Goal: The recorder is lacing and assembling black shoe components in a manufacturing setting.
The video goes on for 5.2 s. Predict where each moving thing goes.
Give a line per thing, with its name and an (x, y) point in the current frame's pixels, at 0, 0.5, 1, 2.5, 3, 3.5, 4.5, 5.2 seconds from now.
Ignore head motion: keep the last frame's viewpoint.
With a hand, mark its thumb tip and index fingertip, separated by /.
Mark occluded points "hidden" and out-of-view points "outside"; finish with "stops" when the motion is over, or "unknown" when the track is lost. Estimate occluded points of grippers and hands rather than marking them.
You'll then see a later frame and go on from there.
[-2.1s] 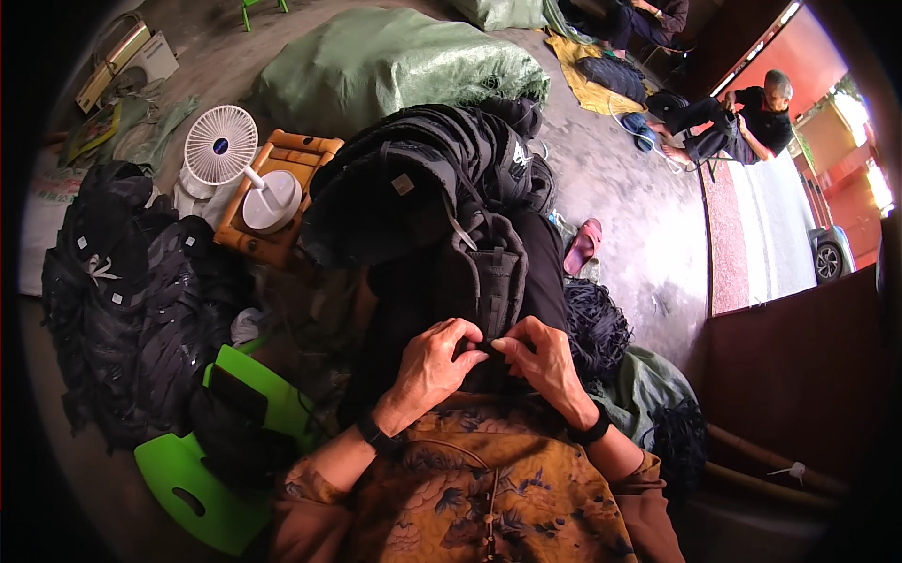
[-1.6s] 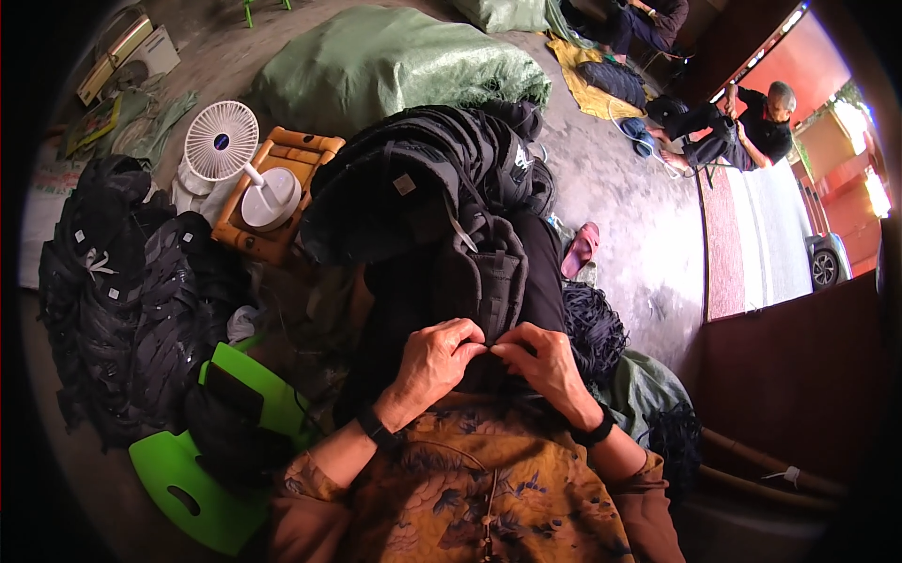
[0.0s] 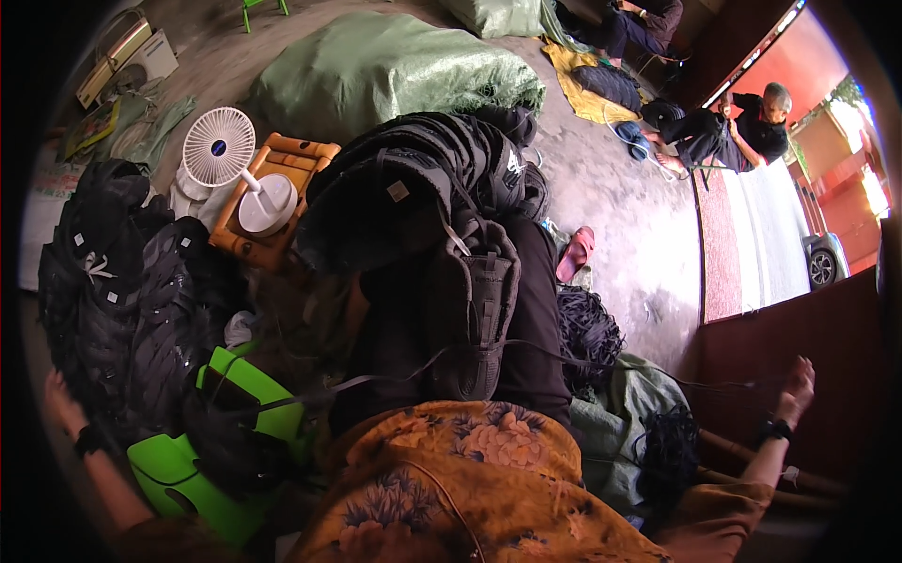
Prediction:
black shoe upper: (476, 310) (476, 310) (476, 305) (486, 301) (484, 291) (487, 298) (483, 302) (477, 304)
black shoelace: (472, 348) (469, 348) (467, 350) (482, 352) (485, 342) (480, 345) (498, 320) (543, 343)
right hand: (811, 365)/(815, 351) (517, 336)/(513, 325) (500, 352)/(504, 348) (491, 356)/(500, 355) (502, 350)/(500, 338) (491, 352)/(500, 339) (504, 296)/(498, 308) (732, 276)/(728, 268)

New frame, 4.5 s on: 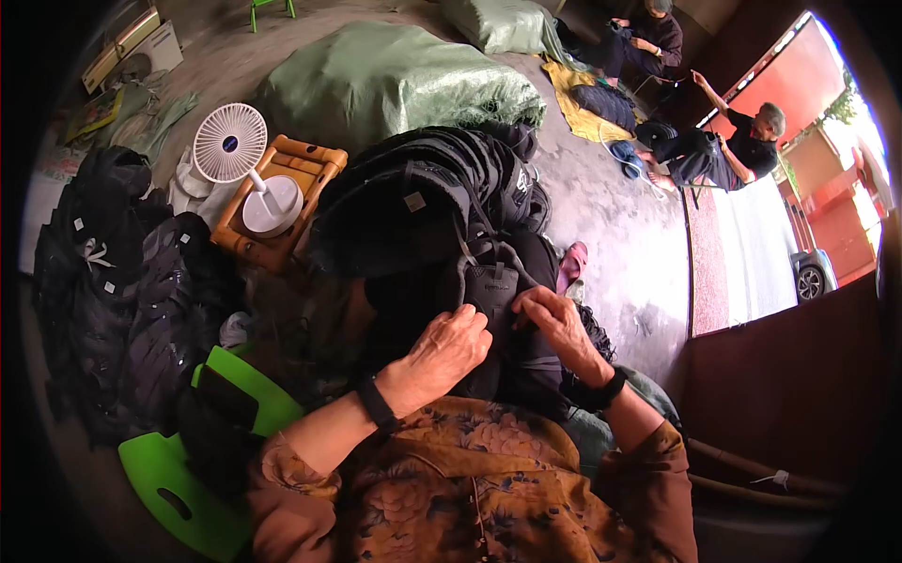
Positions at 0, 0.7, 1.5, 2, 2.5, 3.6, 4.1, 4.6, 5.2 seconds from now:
black shoe upper: (489, 307) (487, 307) (489, 286) (498, 306) (487, 306) (484, 301) (490, 315) (482, 313) (482, 313)
black shoelace: (516, 324) (538, 350) (497, 316) (625, 317) (525, 337) (598, 230) (665, 249) (441, 322) (439, 352)
left hand: (472, 347)/(470, 348) (466, 343)/(468, 339) (499, 301)/(492, 303) (494, 381)/(509, 314) (482, 389)/(493, 319) (493, 376)/(497, 302) (501, 300)/(512, 273) (248, 220)/(262, 200) (53, 307)/(55, 296)
right hand: (525, 301)/(516, 312) (719, 299)/(716, 292) (497, 317)/(479, 318) (798, 266)/(797, 257) (564, 308)/(553, 321) (719, 99)/(701, 87) unknown

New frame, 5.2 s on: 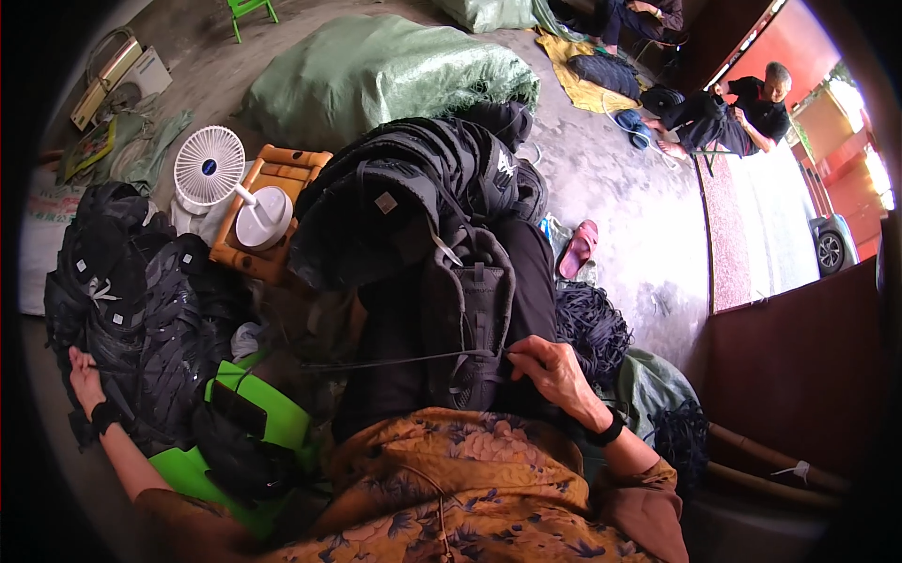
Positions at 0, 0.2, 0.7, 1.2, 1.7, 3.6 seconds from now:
black shoelace: (437, 358) (474, 352) (468, 353) (468, 353) (483, 354) (580, 323)
left hand: (75, 347)/(76, 337) (138, 328)/(142, 315) (440, 352)/(435, 347) (433, 341)/(432, 334) (440, 353)/(442, 349) (457, 358)/(475, 349)
right hand: (514, 357)/(513, 356) (513, 350)/(514, 349) (507, 350)/(507, 358) (498, 352)/(505, 354) (500, 353)/(507, 354) (707, 278)/(706, 279)

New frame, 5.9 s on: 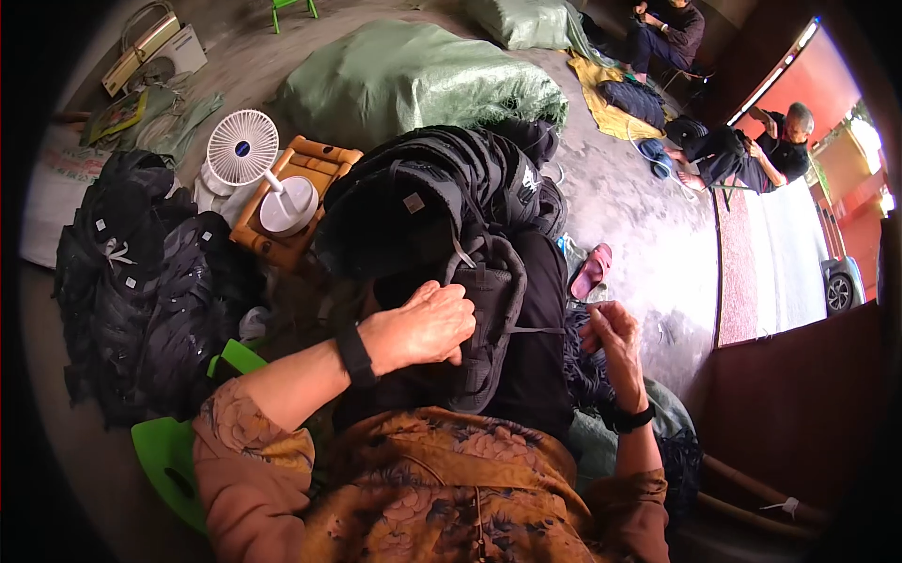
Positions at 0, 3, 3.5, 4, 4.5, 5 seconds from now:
black shoelace: (536, 331) hidden (674, 292) (496, 329) (473, 327) (494, 340)
left hand: (455, 349)/(445, 339) (498, 368)/(510, 303) (517, 340)/(510, 313) (357, 229)/(370, 227) (155, 231)/(162, 226) (256, 274)/(263, 252)

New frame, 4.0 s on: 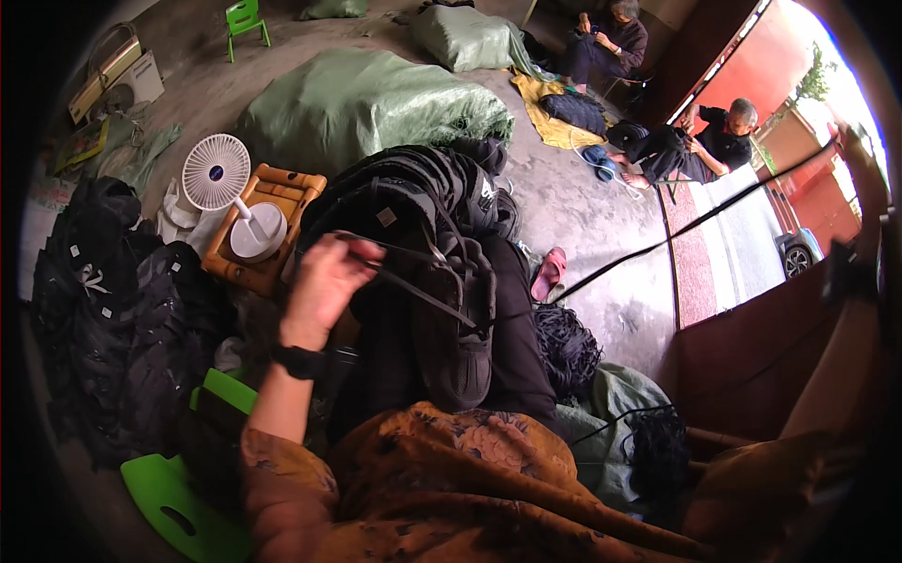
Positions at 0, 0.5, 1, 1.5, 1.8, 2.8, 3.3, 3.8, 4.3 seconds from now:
black shoelace: (472, 324) (447, 333) (469, 340) (467, 339) (476, 337) (470, 342) (466, 344) (481, 342) (471, 342)
left hand: (331, 251)/(344, 248) (122, 271)/(128, 265) (235, 303)/(239, 281) (442, 357)/(453, 336) (445, 358)/(462, 340) (448, 369)/(451, 352) (447, 361)/(450, 350) (448, 351)/(462, 336) (436, 349)/(439, 336)
right hand: (827, 150)/(809, 139) (561, 303)/(548, 303) (486, 357)/(481, 346) (487, 353)/(489, 348) (501, 357)/(497, 348) (481, 363)/(476, 353) (490, 364)/(488, 358) (497, 362)/(498, 359) (470, 403)/(453, 385)

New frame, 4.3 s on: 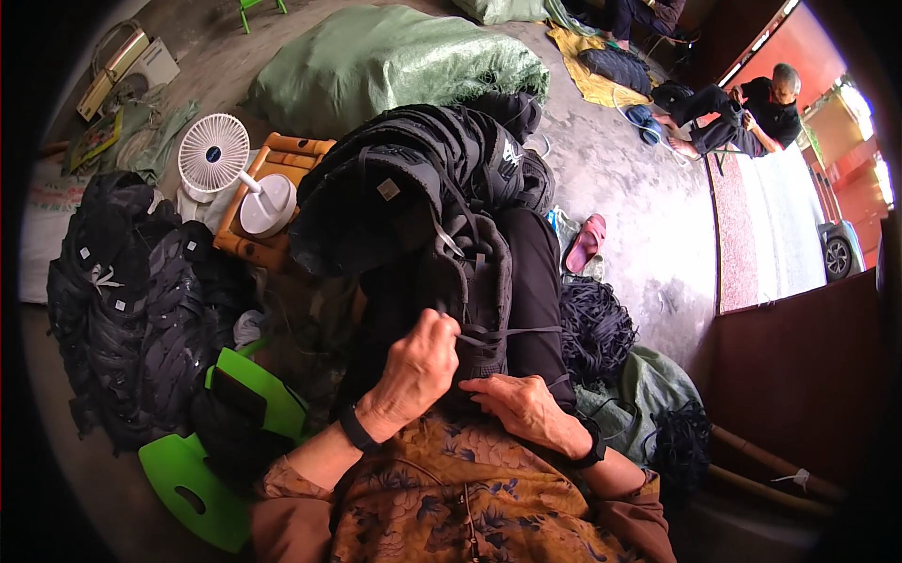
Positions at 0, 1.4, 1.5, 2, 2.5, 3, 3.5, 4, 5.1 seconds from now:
black shoelace: (488, 336) (486, 328) (467, 324) (473, 333) stops
left hand: (447, 340)/(451, 328) (156, 223)/(166, 208) (111, 226)/(116, 212) (176, 240)/(182, 222) (436, 321)/(431, 311) (427, 337)/(427, 328) (440, 328)/(437, 322) (439, 333)/(435, 323) (441, 331)/(433, 340)
right hand: (480, 402)/(463, 382) (724, 299)/(716, 289) (750, 303)/(744, 298) (722, 297)/(719, 286) (522, 331)/(520, 330) (514, 327)/(521, 326) (508, 332)/(514, 329) stops

